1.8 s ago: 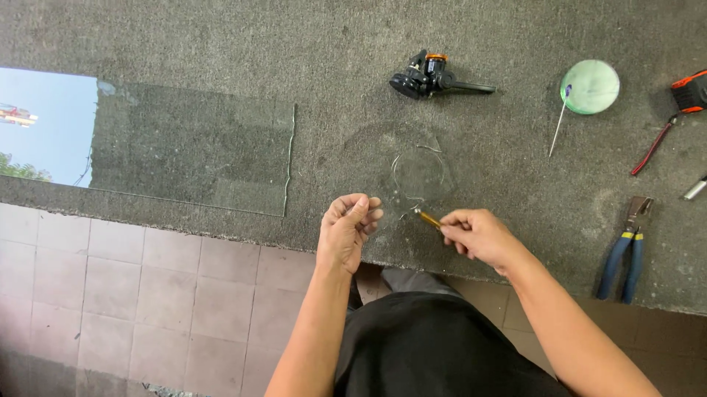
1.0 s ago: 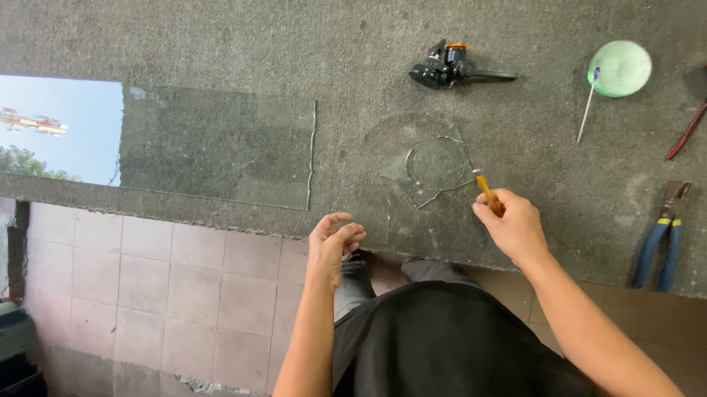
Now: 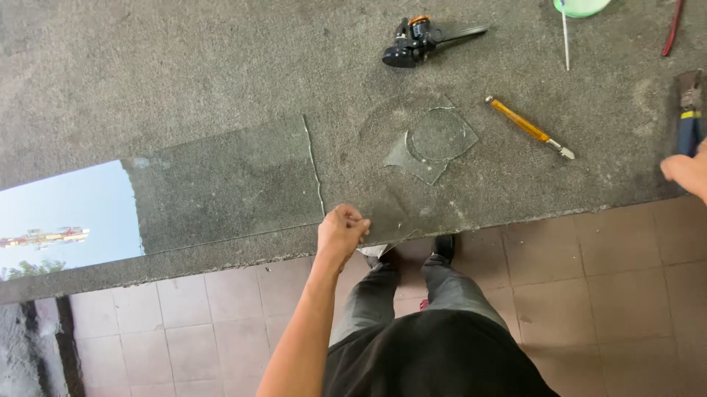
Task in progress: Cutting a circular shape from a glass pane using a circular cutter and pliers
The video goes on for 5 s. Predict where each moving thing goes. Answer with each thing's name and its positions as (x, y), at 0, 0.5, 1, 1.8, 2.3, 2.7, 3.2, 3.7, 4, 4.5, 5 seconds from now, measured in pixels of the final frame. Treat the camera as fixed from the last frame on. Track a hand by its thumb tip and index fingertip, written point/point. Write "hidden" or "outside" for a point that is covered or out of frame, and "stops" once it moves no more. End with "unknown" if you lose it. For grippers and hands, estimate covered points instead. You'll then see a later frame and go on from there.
blue-handled pliers: (634, 167) (575, 252) (401, 306) (406, 283) (406, 292) (409, 308) (412, 287) (411, 284) (408, 290) (408, 298) (408, 302)
clear glass disc: (384, 216) (383, 220) (393, 218) (398, 213) (400, 215) (394, 208) (388, 213) stops
left hand: (367, 219)/(361, 222) (370, 220)/(361, 220) (382, 223)/(360, 204) (385, 220)/(363, 204) (388, 222)/(370, 212) (377, 207)/(372, 203) (382, 211)/(371, 181) (383, 210)/(371, 180) (387, 218)/(367, 187) stops

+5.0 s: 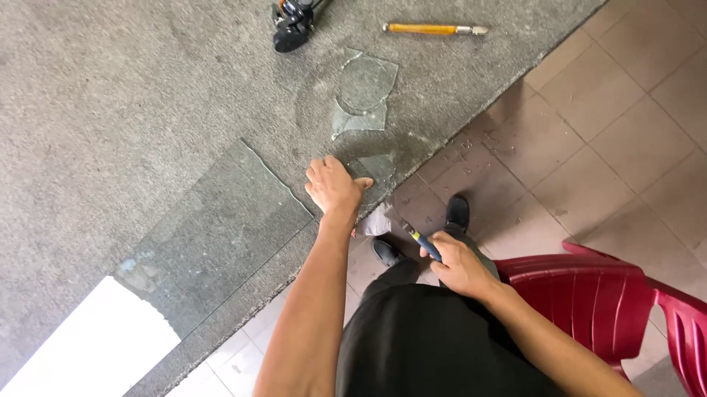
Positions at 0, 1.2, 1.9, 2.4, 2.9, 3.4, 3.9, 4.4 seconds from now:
blue-handled pliers: (418, 237) (427, 223) (441, 233) (401, 248) (397, 251) (466, 277) (495, 211) (577, 200)
clear glass disc: (369, 181) (371, 186) (370, 183) (359, 192) (356, 193) (352, 192) (359, 190) (281, 144)
left hand: (369, 185)/(333, 166) (373, 183)/(348, 153) (372, 186)/(355, 164) (353, 186)/(335, 176) (360, 195)/(334, 164) (337, 189)/(320, 183) (367, 193)/(331, 198) (291, 146)/(272, 148)
right hand: (436, 263)/(427, 258) (446, 243)/(442, 244) (452, 260)/(441, 245) (417, 276)/(400, 261) (412, 282)/(405, 282) (481, 312)/(469, 308) (500, 234)/(482, 225) (576, 225)/(567, 216)

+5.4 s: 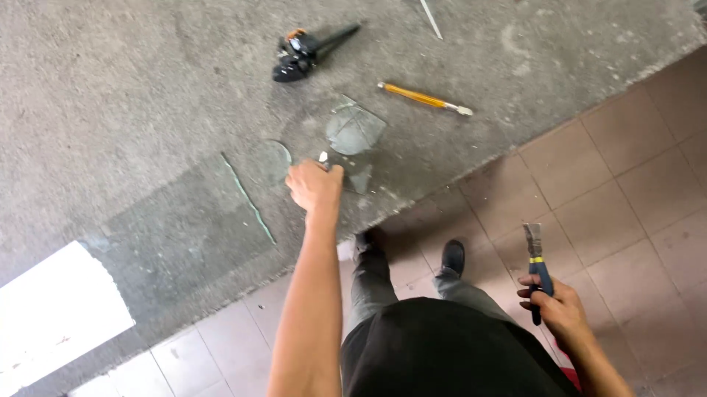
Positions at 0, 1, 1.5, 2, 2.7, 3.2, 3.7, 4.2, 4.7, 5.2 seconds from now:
blue-handled pliers: (537, 269) (609, 296) (595, 291) (583, 286) (480, 263) (430, 247) (432, 238) (429, 238) (465, 255) (458, 240)
clear glass disc: (353, 130) (353, 130) (353, 130) (353, 129) (375, 175) (386, 192) (386, 193) (384, 192) (386, 192) (395, 182)
curved glass offcut: (351, 174) (398, 222) (493, 265) (511, 181) hidden hidden hidden hidden hidden hidden
left hand: (332, 171)/(324, 169) (372, 240)/(349, 228) (473, 264)/(456, 250) (350, 133)/(324, 140) (371, 184)/(362, 177) (380, 193)/(362, 179) (379, 194)/(358, 176) (379, 194)/(357, 175) (386, 194)/(360, 184) (391, 192)/(392, 165)
right hand: (534, 298)/(520, 280) (598, 320)/(587, 311) unknown

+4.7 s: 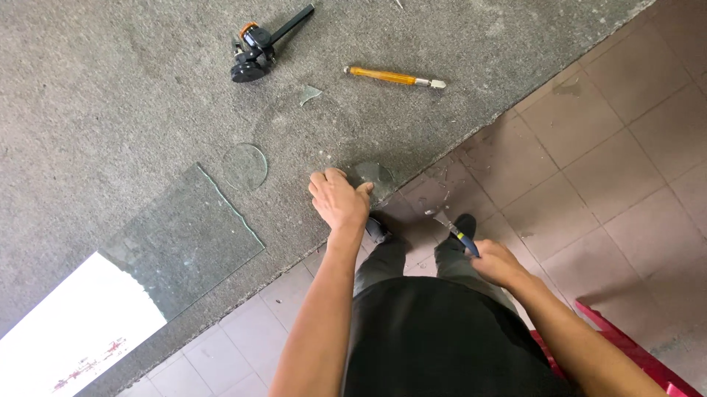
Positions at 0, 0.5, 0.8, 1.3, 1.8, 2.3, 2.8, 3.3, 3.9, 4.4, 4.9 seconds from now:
blue-handled pliers: (461, 237) (446, 227) (429, 223) (424, 222) (428, 226) (442, 229) (509, 165) (515, 18) (494, 18) stops
clear glass disc: (244, 167) (244, 167) (244, 167) (244, 167) (244, 167) (244, 167) (244, 167) (244, 167) (244, 167) (253, 154) (258, 169)
clear glass disc: (370, 183) (378, 172) (374, 180) (373, 181) (373, 182) (373, 181) (252, 160) (249, 161) (255, 166) (258, 162) (263, 162)
small glass shard: (310, 94) (310, 94) (310, 94) (310, 94) (310, 94) (310, 94) (310, 94) (310, 94) (312, 100) (359, 111) (411, 124)
left hand: (370, 185)/(342, 178) (375, 183)/(371, 155) (373, 179)/(350, 146) (372, 178)/(349, 145) (373, 178)/(349, 146) (374, 186)/(349, 165) (261, 156)/(249, 160) (258, 165)/(222, 163) (265, 168)/(229, 172) (263, 168)/(225, 178) (264, 170)/(256, 170)
right hand: (473, 258)/(471, 261) (463, 250)/(456, 245) (449, 246)/(442, 242) (445, 245)/(438, 242) (439, 242)/(437, 238) (452, 256)/(440, 242) (512, 195)/(504, 178) (518, 49)/(529, 29) (319, 95)/(312, 88) (327, 105)/(325, 88) (412, 133)/(413, 125)

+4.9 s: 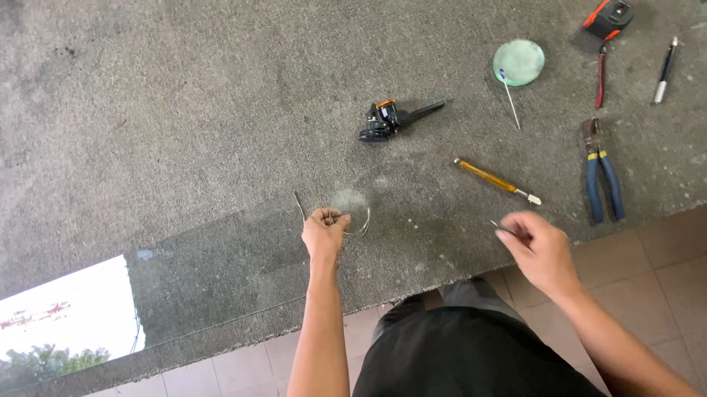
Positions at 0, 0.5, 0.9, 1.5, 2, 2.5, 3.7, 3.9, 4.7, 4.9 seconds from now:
clear glass disc: (349, 218) (446, 250) (470, 246) (542, 61) (517, 66) (519, 66) (519, 66) (519, 66) hidden hidden
clear glass disc: (349, 211) (439, 244) (465, 241) (540, 60) (516, 64) (519, 65) (519, 65) (519, 65) hidden hidden
long glass pane: (135, 302) (135, 302) (135, 302) (135, 302) (135, 302) (135, 302) (144, 303) (179, 305) stops
black and orange circle cutter: (388, 119) (388, 119) (388, 119) (388, 119) (388, 119) (388, 119) (404, 125) (381, 136) (292, 239) (296, 231)
left hand: (349, 218)/(341, 215) (440, 250)/(434, 242) (466, 246)/(464, 234) (476, 217)/(462, 208) (480, 196)/(467, 185) (420, 223)/(409, 219) (227, 241)/(213, 237) (265, 236)/(261, 231) (289, 252)/(273, 221) (288, 247)/(274, 215)
right hand: (501, 236)/(503, 229) (476, 283)/(510, 221) (466, 278)/(472, 211) (543, 93)/(535, 40) (525, 93)/(502, 50) (504, 127)/(509, 125) (428, 129)/(429, 120) (397, 150)/(408, 156) (311, 245)/(308, 240) (329, 231)/(330, 227)

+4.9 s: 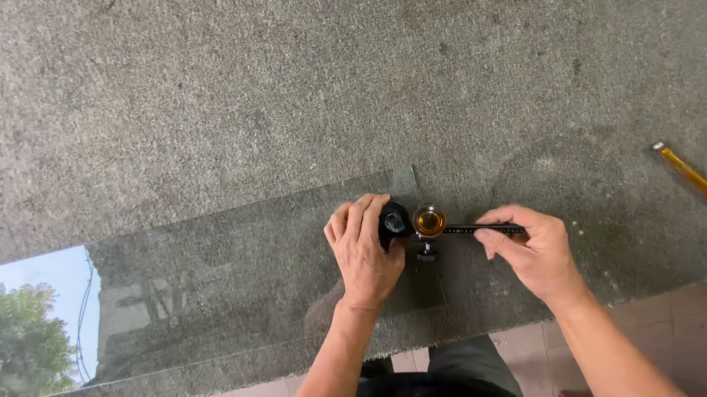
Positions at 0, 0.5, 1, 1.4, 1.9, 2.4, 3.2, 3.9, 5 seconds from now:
black and orange circle cutter: (425, 226) (423, 222) (403, 245) (406, 237) (426, 223) (427, 209) (424, 205) (401, 204) (432, 197)
left hand: (395, 243)/(389, 198) (396, 226)/(381, 190) (359, 233)/(353, 239) (367, 216)/(366, 201) (391, 222)/(379, 190) (401, 221)/(377, 185) (398, 222)/(384, 183) (394, 224)/(384, 182) (298, 221)/(250, 202)
right hand: (479, 231)/(479, 225) (490, 205)/(489, 201) (482, 249)/(485, 237) (485, 248)/(489, 232) (490, 208)/(491, 200) (490, 195)/(490, 189) (487, 187)/(490, 182) (380, 210)/(394, 204) (534, 175)/(543, 168)

